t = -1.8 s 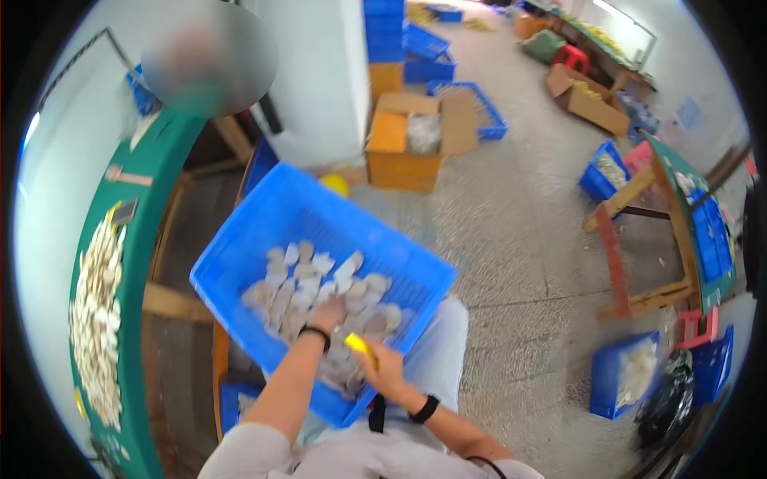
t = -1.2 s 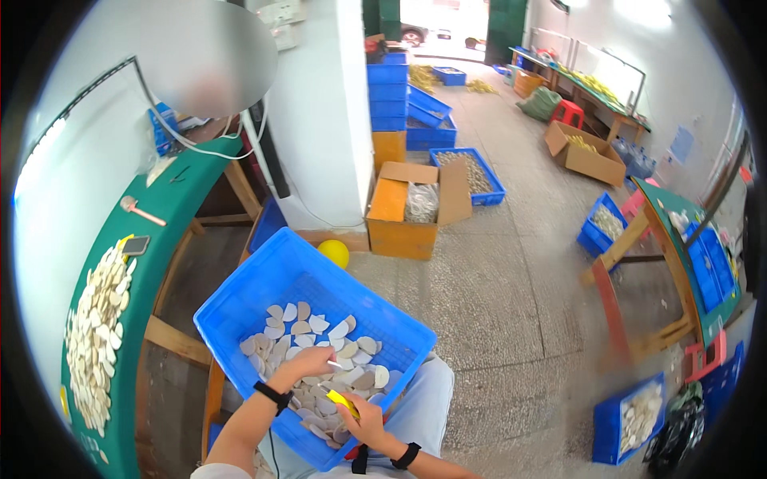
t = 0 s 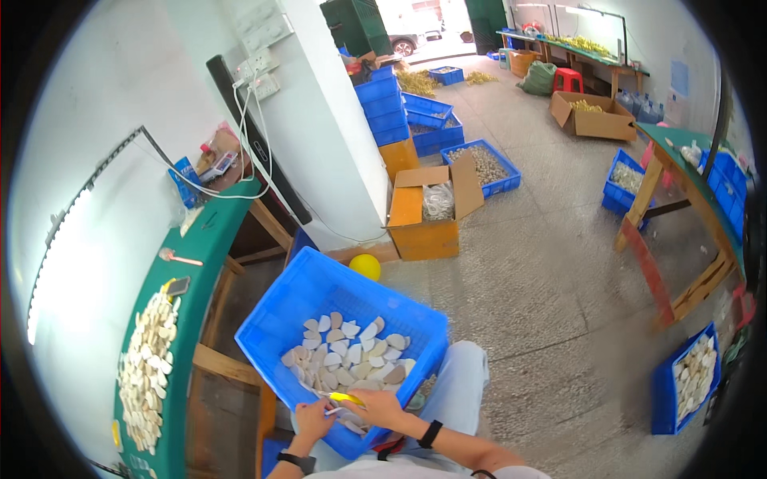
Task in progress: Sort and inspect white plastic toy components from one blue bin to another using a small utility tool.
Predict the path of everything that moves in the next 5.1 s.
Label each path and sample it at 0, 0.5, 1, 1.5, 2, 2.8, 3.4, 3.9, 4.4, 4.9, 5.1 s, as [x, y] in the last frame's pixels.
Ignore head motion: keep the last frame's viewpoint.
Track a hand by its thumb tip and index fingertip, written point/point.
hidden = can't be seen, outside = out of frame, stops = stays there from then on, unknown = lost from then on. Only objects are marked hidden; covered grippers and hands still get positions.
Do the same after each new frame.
yellow utility knife: [344, 398] [364, 384] [385, 364] [386, 370] [385, 368] [381, 384] [371, 393] [376, 381] [350, 384] [331, 384] [337, 396]
white half-round plastic piece: [332, 411] [347, 399] [356, 392] [359, 393] [354, 393] [364, 397] [347, 408] [335, 400] [328, 400] [311, 395] [286, 399]
left hand: [336, 415]/[330, 411] [348, 404]/[343, 399] [356, 392]/[352, 392] [358, 393]/[353, 392] [355, 397]/[350, 394] [365, 401]/[360, 395] [346, 412]/[343, 405] [335, 409]/[329, 403] [314, 412]/[304, 396] [308, 407]/[294, 381] [290, 409]/[294, 394]
right hand: [345, 404]/[348, 394] [368, 387]/[369, 381] [378, 369]/[384, 356] [380, 375]/[382, 363] [377, 374]/[385, 364] [374, 387]/[378, 374] [376, 402]/[374, 387] [364, 390]/[370, 384] [336, 400]/[347, 397] [333, 391]/[333, 409] [334, 395]/[331, 407]

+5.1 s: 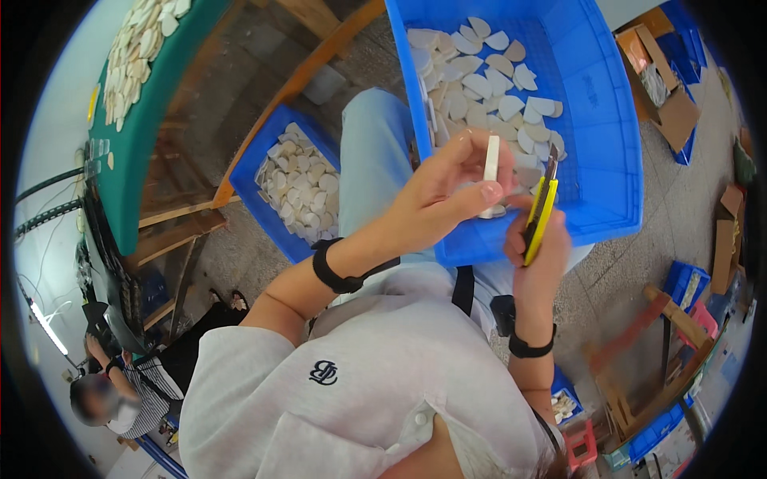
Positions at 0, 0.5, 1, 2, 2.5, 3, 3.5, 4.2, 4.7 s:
yellow utility knife: [542, 210] [520, 225] [517, 229] [509, 224] [511, 221] [502, 225] [514, 201] [499, 217] [500, 225]
white half-round plastic piece: [493, 160] [475, 176] [470, 184] [471, 172] [456, 186] [453, 183] [451, 185] [443, 187] [456, 182]
left hand: [497, 196]/[510, 163] [488, 211]/[498, 166] [495, 205]/[488, 178] [474, 179]/[490, 184] [489, 196]/[472, 185] [482, 204]/[475, 181] [483, 179]/[470, 199] [447, 142]/[466, 185] [478, 194]/[478, 188]
right hand: [542, 206]/[508, 203] [512, 238]/[531, 202] [509, 242]/[531, 207] [505, 237]/[524, 203] [503, 237]/[524, 203] [495, 243]/[515, 208] [510, 221]/[529, 190] [496, 234]/[515, 199] [497, 242]/[515, 207]

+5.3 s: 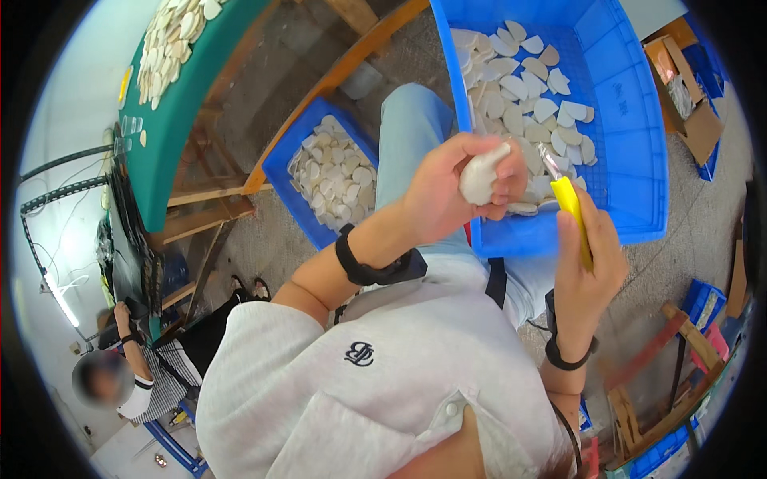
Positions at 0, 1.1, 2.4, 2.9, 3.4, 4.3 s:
yellow utility knife: [567, 201] [541, 211] [540, 223] [538, 221] [573, 203] [567, 193]
white half-round plastic piece: [482, 175] [505, 164] [495, 183] [488, 188] [472, 179] [465, 154]
left hand: [483, 126]/[498, 175] [520, 192]/[525, 170] [529, 194]/[515, 194] [522, 198]/[504, 193] [477, 135]/[481, 184] [451, 91]/[497, 130]
right hand: [563, 214]/[577, 187] [548, 228]/[556, 199] [534, 239]/[554, 206] [531, 237]/[552, 204] [572, 211]/[582, 194] [567, 200]/[572, 188]

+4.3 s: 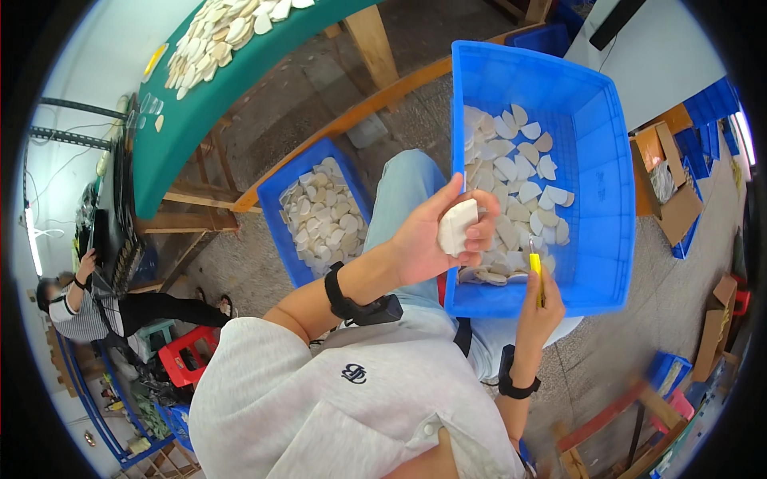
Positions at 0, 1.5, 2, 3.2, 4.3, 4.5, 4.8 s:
yellow utility knife: [536, 268] [522, 256] [519, 263] [581, 300] [550, 280] [529, 287] [522, 296]
cream half-round plastic piece: hidden hidden hidden [552, 270] [487, 251] [491, 254] [490, 259]
left hand: [456, 173]/[486, 212] [475, 167]/[475, 132] [512, 178]/[512, 175] [540, 270]/[537, 270] [500, 242]/[506, 254] [512, 273]/[509, 260] [515, 279]/[505, 267]
right hand: [535, 274]/[541, 265] [522, 263]/[531, 255] [516, 266]/[526, 258] [567, 291]/[571, 282] [537, 297]/[535, 280] [519, 299]/[540, 272] [512, 309]/[535, 277]

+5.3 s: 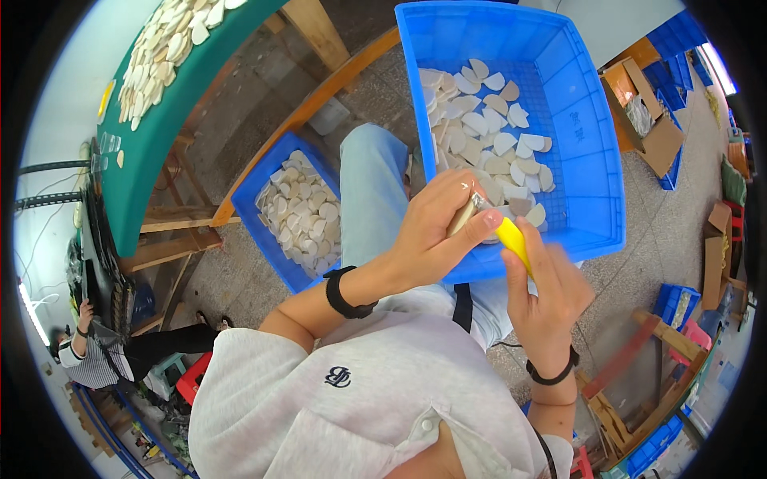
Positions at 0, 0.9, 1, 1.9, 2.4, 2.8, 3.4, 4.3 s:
yellow utility knife: [512, 239] [529, 194] [516, 188] [517, 184] [510, 231] [506, 239] [545, 215] [530, 215]
cream half-round plastic piece: [464, 216] hidden hidden hidden [455, 191] [461, 199] [441, 199] [424, 182]
left hand: [496, 216]/[474, 218] [490, 174]/[482, 189] [482, 168]/[477, 186] [450, 163]/[445, 171] [486, 225]/[475, 200] [488, 218]/[485, 203] [451, 164]/[456, 207] [424, 155]/[459, 170]
right hand: [505, 256]/[523, 220] [527, 200]/[531, 182] [516, 196]/[521, 179] [515, 198]/[515, 188] [507, 246]/[521, 214] [498, 254]/[517, 216] [535, 231]/[554, 205] [529, 227]/[535, 211]

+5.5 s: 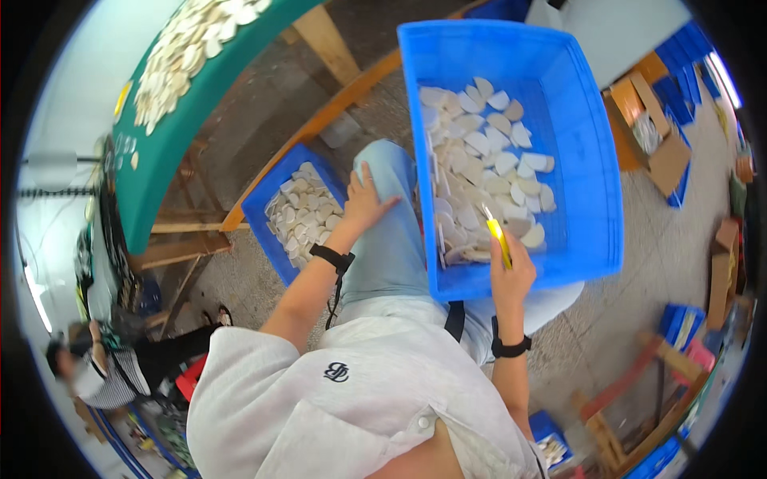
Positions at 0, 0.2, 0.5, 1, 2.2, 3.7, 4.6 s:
yellow utility knife: [497, 235] [497, 241] [507, 237] [489, 243] [592, 259] [504, 269] [503, 268]
white half-round plastic piece: hidden hidden hidden hidden [557, 211] [461, 238] [442, 223]
left hand: [397, 200]/[365, 164] [391, 195]/[364, 162] [430, 105]/[440, 95] [444, 158]/[439, 153] [551, 231]/[559, 164] [487, 249]/[479, 232] [444, 185]/[452, 228]
right hand: [496, 242]/[505, 232] [496, 248]/[505, 236] [499, 245]/[511, 231] [480, 248]/[497, 237] [563, 257]/[568, 245] [493, 283]/[517, 251] [497, 277]/[515, 249]

